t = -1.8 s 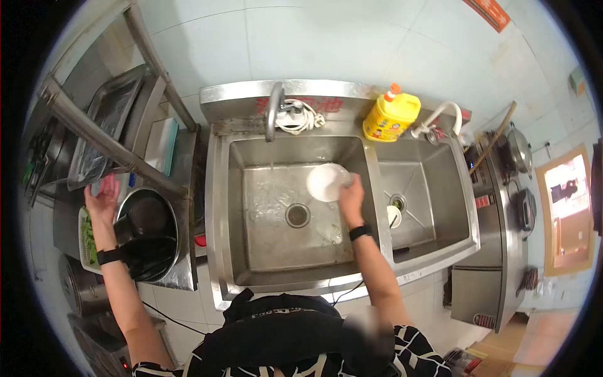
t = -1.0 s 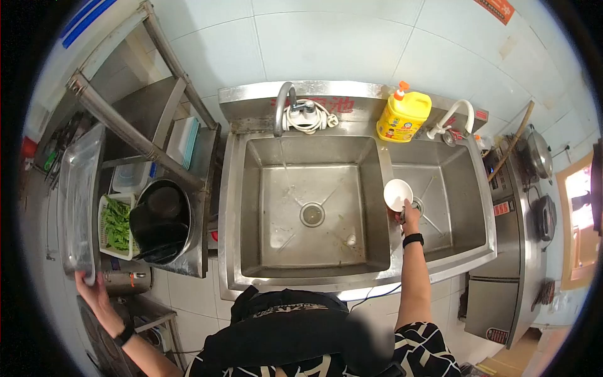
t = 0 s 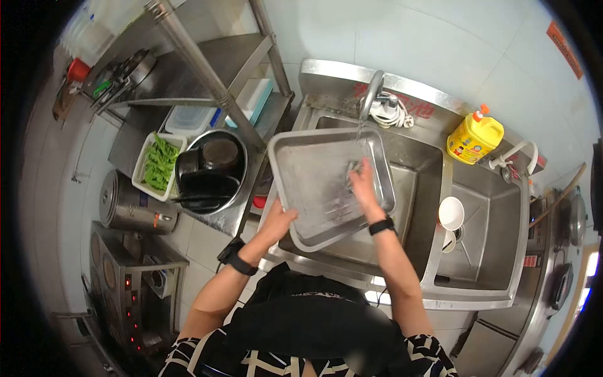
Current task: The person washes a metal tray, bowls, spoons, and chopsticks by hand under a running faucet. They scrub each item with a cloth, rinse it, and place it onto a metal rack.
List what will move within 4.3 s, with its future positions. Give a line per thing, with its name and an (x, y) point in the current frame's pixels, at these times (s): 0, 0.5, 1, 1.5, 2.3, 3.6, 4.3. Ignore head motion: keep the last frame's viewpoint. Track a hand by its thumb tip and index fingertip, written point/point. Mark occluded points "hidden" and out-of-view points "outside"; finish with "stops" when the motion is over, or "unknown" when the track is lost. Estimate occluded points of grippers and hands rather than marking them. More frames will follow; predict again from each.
rectangular metal tray: (330, 187) (348, 176) (333, 158) (329, 159) (363, 209) (121, 129) (188, 73)
orange bowl with white inside: (451, 213) (451, 213) (451, 213) (451, 213) (451, 213) (370, 173) (355, 153)
gray scrubbing cloth: (354, 173) (355, 151) (332, 181) (324, 184) (405, 249) (377, 198) (361, 182)
left hand: (293, 212)/(295, 194) (312, 191)/(312, 171) (300, 180)/(300, 158) (299, 183)/(294, 161) (288, 230)/(309, 211) (116, 173)/(119, 164) (160, 97)/(172, 96)
right hand: (351, 171)/(362, 158) (357, 159)/(361, 142) (329, 189)/(328, 177) (325, 196)/(321, 184) (413, 242)/(406, 238) (376, 186)/(375, 183) (360, 167)/(361, 157)

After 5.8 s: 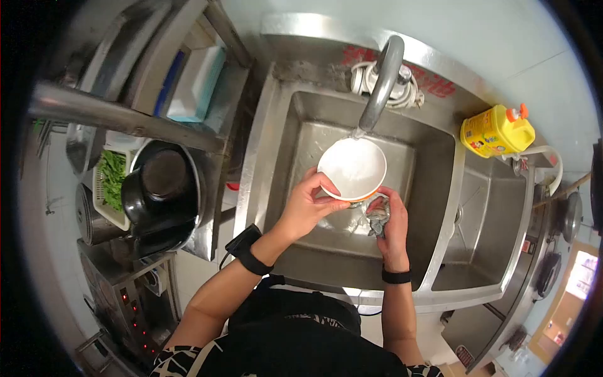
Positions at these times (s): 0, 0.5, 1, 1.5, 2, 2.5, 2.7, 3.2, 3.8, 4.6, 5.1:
orange bowl with white inside: (352, 170) (370, 192) (368, 186) (368, 160) (348, 173) (194, 223) (64, 235) (84, 120) (92, 121) stops
orange bowl with white inside: (446, 230) (446, 230) (446, 230) (446, 230) (440, 228) (475, 232) (494, 229) (420, 184) (347, 145) (352, 144) (328, 177)
gray scrubbing cloth: (378, 216) (373, 237) (402, 233) (486, 250) hidden hidden hidden (415, 231) (354, 195) hidden hidden
left hand: (346, 205)/(337, 195) (357, 228)/(350, 163) (344, 190)/(344, 164) (359, 188)/(383, 162) (337, 206)/(367, 188) (216, 288)/(195, 279) (87, 280)/(54, 273) (79, 153)/(65, 132) (79, 157)/(72, 151) (349, 177)/(354, 161) (324, 195)/(329, 178)
right hand: (393, 193)/(376, 188) (379, 213)/(383, 194) (395, 224)/(400, 217) (484, 243)/(483, 241) (442, 236)/(441, 242) (463, 247)/(476, 243) (490, 243)/(485, 240) (429, 212)/(417, 206) (361, 172)/(357, 168) (335, 178)/(331, 159) (332, 153)/(328, 147)

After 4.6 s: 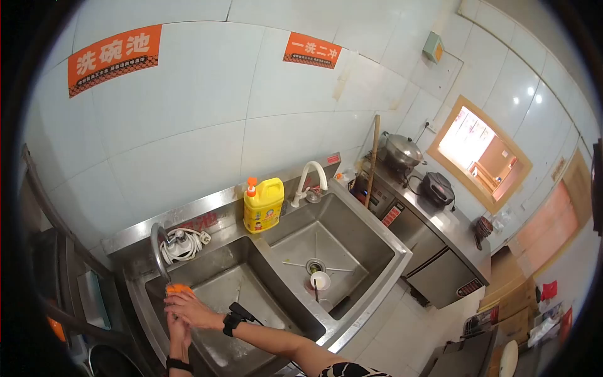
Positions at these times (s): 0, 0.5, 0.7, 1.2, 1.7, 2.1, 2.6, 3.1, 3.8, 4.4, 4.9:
orange bowl with white inside: (179, 293) (184, 318) (172, 310) (178, 311) (184, 316) (175, 310) (184, 316) (180, 318) (176, 303) (189, 308) (188, 299)
gray scrubbing cloth: hidden hidden hidden hidden hidden (181, 318) hidden hidden (190, 310) (202, 302) (213, 294)
left hand: (184, 308)/(181, 300) (181, 325)/(179, 316) (173, 322)/(171, 315) (168, 322)/(169, 314) (167, 305)/(182, 305) (160, 308)/(170, 305) (175, 319)/(169, 305) (170, 320)/(165, 305) (168, 308)/(158, 302) (188, 316)/(184, 309) (182, 306)/(174, 298)
right hand: (176, 313)/(168, 306) (171, 303)/(168, 302) (182, 298)/(176, 298) (179, 286)/(174, 292) (173, 307)/(172, 301) (182, 327)/(176, 323) (179, 307)/(175, 300) (183, 306)/(179, 296) (185, 307)/(181, 294) (192, 292)/(183, 294) (208, 273)/(210, 285)

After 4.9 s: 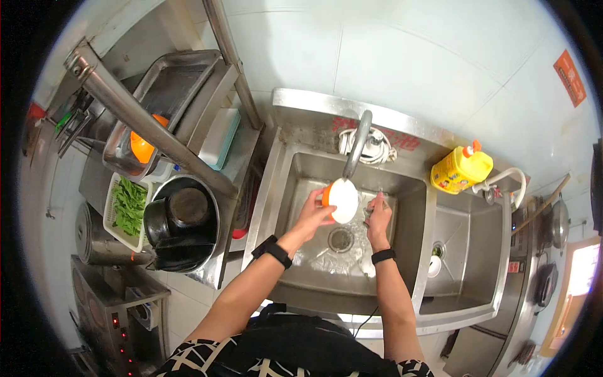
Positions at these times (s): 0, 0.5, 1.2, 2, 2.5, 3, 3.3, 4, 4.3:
orange bowl with white inside: (340, 201) (274, 234) (333, 368) outside (345, 317) (331, 220) (336, 202) (342, 202) (333, 221)
left hand: (335, 206)/(327, 191) (275, 255)/(277, 228) (276, 355)/(303, 318) (293, 371)/(333, 337) (319, 315)/(324, 285) (312, 221)/(316, 206) (317, 203)/(320, 187) (328, 195)/(330, 185) (321, 206)/(330, 197)
right hand: (382, 194)/(373, 204) (367, 152)/(367, 136) (353, 297)/(356, 288) (370, 289)/(368, 287) (385, 258)/(380, 265) (367, 165)/(368, 163) (358, 156)/(360, 154) (351, 210)/(359, 189) (344, 210)/(342, 200)

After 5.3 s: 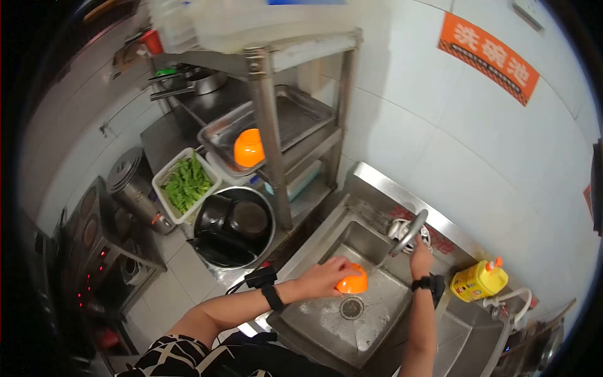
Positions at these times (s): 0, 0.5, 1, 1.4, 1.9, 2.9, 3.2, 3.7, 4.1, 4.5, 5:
orange bowl with white inside: (351, 279) (270, 228) (245, 144) (252, 143) stops
orange bowl with white inside: (420, 362) (420, 362) (420, 362) (420, 362) (420, 362) (453, 361) (412, 342) (350, 310) (359, 286) (379, 268) (374, 272)
gray scrubbing cloth: hidden (389, 314) (385, 355) (394, 368) (415, 375) (436, 376) (433, 358) (424, 316) (411, 272) (400, 249) (373, 268)
left hand: (342, 292)/(358, 271) (265, 257)/(274, 238) (236, 153)/(242, 135) (250, 145)/(256, 129) (310, 285)/(311, 288) (348, 320)/(350, 309) (366, 337)/(370, 316) (342, 301)/(355, 305) (353, 272)/(358, 271) (372, 254)/(374, 255) (367, 259)/(369, 260)
right hand: (418, 249)/(418, 236) (383, 309)/(386, 310) (378, 352)/(383, 350) (392, 365)/(393, 363) (417, 374)/(418, 374) (448, 371)/(447, 373) (421, 352)/(419, 352) (372, 320)/(376, 309) (408, 271)/(416, 261) (400, 241)/(406, 238) (368, 268)/(374, 261)

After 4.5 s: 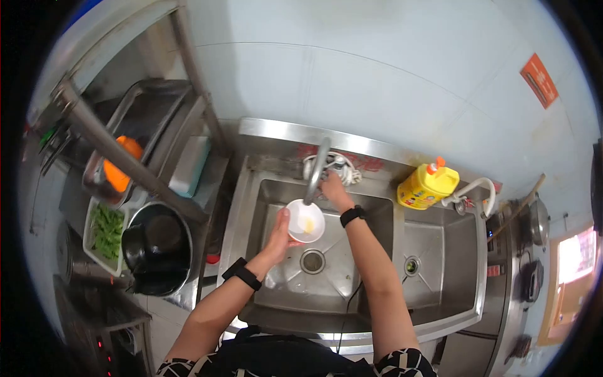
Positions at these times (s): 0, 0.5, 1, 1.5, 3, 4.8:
orange bowl with white inside: (303, 221) (306, 224) (290, 237) (294, 224) (294, 221) (321, 212)
gray scrubbing cloth: (321, 188) (300, 222) (295, 225) (291, 229) (309, 222) (357, 264)
left hand: (286, 211)/(292, 209) (289, 216)/(295, 214) (279, 226)/(280, 212) (288, 230)/(285, 209) (298, 232)/(302, 231) (307, 217)/(314, 211)
right hand: (316, 181)/(322, 174) (295, 225)/(298, 213) (296, 228)/(289, 225) (298, 225)/(298, 219) (314, 221)/(306, 212) (362, 256)/(357, 247)

